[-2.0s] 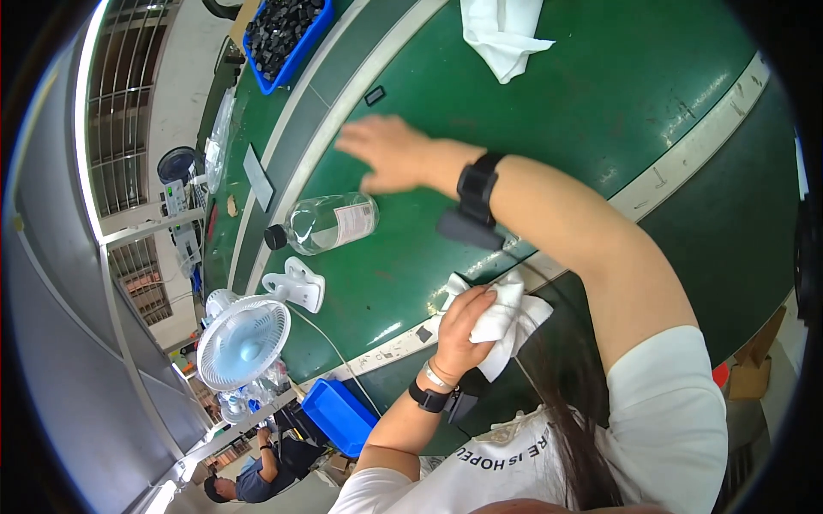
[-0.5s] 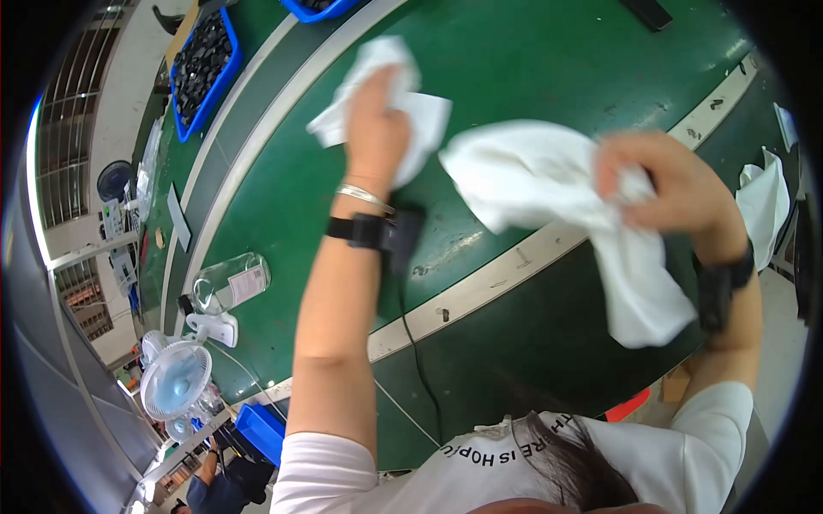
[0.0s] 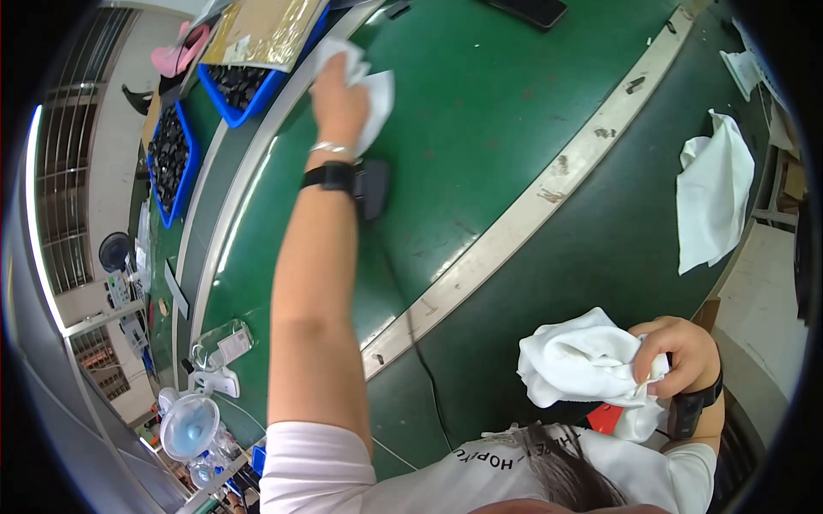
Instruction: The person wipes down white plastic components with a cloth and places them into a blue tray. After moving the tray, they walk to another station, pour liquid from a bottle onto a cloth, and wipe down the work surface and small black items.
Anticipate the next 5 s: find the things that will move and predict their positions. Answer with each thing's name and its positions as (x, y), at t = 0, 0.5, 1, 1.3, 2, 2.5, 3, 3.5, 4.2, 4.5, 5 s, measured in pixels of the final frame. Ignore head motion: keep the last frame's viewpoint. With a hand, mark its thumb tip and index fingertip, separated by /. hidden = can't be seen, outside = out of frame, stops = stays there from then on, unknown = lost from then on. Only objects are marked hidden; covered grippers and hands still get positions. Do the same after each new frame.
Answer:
small crumpled white cloth: (360, 93) (491, 399) (438, 409) (442, 408) (441, 410) (439, 408) (443, 403) (446, 401) (449, 399) (445, 397) (436, 397)
wide white cloth: (589, 364) (627, 327) (315, 134) (297, 142) stops
large white cloth: (712, 190) (712, 190) (712, 190) (712, 190) (712, 190) (712, 190) (712, 190) (712, 190) (712, 190) (712, 190) (572, 280)
small black plastic part: hidden hidden hidden hidden hidden hidden hidden (464, 245) (370, 182) stops
left hand: (359, 85)/(355, 56) (475, 375)/(499, 363) (454, 430)/(463, 414) (453, 429)/(461, 415) (458, 430)/(462, 416) (455, 428)/(461, 415) (452, 422)/(461, 407) (455, 422)/(466, 407) (457, 420)/(468, 405) (451, 415)/(461, 401) (442, 413)/(451, 399)
right hand: (648, 393)/(640, 382) (717, 351)/(708, 329) (287, 155)/(265, 155) (394, 37)/(405, 13) (515, 13)/outside (477, 71)/(492, 57) (491, 245)/(488, 223) (478, 239)/(466, 218) (423, 165)/(416, 149) (636, 281)/(654, 254) (593, 305)/(591, 296)

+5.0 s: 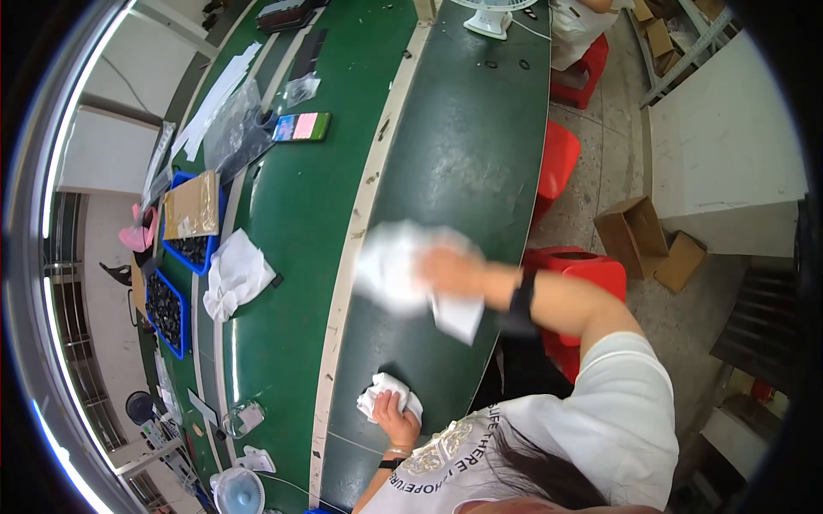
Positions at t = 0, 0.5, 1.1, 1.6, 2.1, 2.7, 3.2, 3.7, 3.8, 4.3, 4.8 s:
small crumpled white cloth: (390, 398) (393, 405) (395, 407) (397, 408) (397, 410) (398, 412) (397, 396) (377, 431) (379, 433) stops
large white cloth: (414, 272) (451, 109) (383, 125) (361, 62) (405, 155) (384, 367) (307, 229) (381, 374) (383, 388) stops
left hand: (403, 411)/(398, 395) (402, 412)/(392, 398) (406, 415)/(395, 401) (411, 416)/(398, 401) (413, 416)/(401, 400) (413, 408)/(403, 394) (415, 399)/(404, 384) (391, 435)/(381, 425) stops
right hand: (437, 279)/(433, 275) (457, 128)/(435, 118) (392, 131)/(384, 135) (357, 55)/(346, 51) (399, 130)/(375, 139) (361, 336)/(348, 347) (332, 244)/(316, 243) (333, 351)/(321, 349) (298, 304)/(295, 292) (295, 249)/(304, 235) (312, 211)/(311, 206)

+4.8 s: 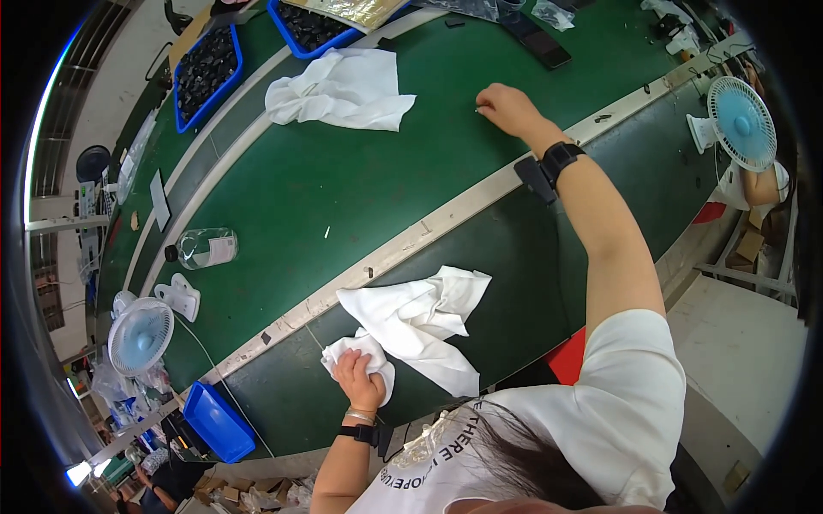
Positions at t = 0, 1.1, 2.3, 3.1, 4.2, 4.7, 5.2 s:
small crumpled white cloth: (359, 365) (363, 355) (368, 355) (342, 410) (366, 435) (379, 407) (586, 291)
large white cloth: (418, 321) (420, 325) (348, 173) (256, 277) (330, 319) (544, 362) (559, 331)
left hand: (369, 373)/(368, 358) (374, 367)/(374, 353) (380, 365)/(378, 349) (351, 415)/(346, 406) (361, 438)/(356, 427) (364, 416)/(369, 401) (564, 350)/(586, 301)
right hand: (481, 105)/(482, 100) (453, 293)/(434, 273) (339, 167)/(327, 148) (241, 300)/(228, 291) (342, 322)/(323, 311) (557, 375)/(549, 364) (592, 326)/(570, 312)

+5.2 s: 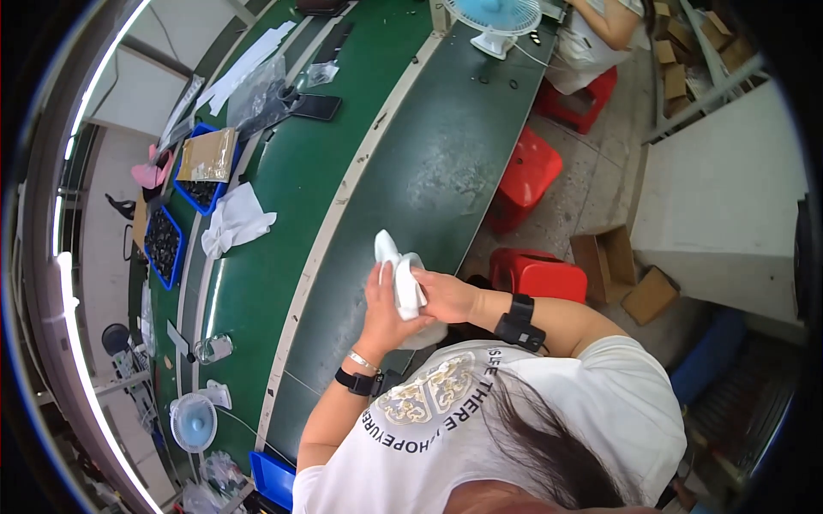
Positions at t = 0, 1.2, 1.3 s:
small crumpled white cloth: (387, 257) (380, 297) (380, 301)
large white cloth: (411, 293) (359, 80) (356, 78)
left hand: (409, 305)/(385, 264) (373, 295)/(354, 282) (371, 300)/(352, 288)
right hand: (407, 277)/(390, 277) (387, 66)/(381, 61) (388, 61)/(383, 55)

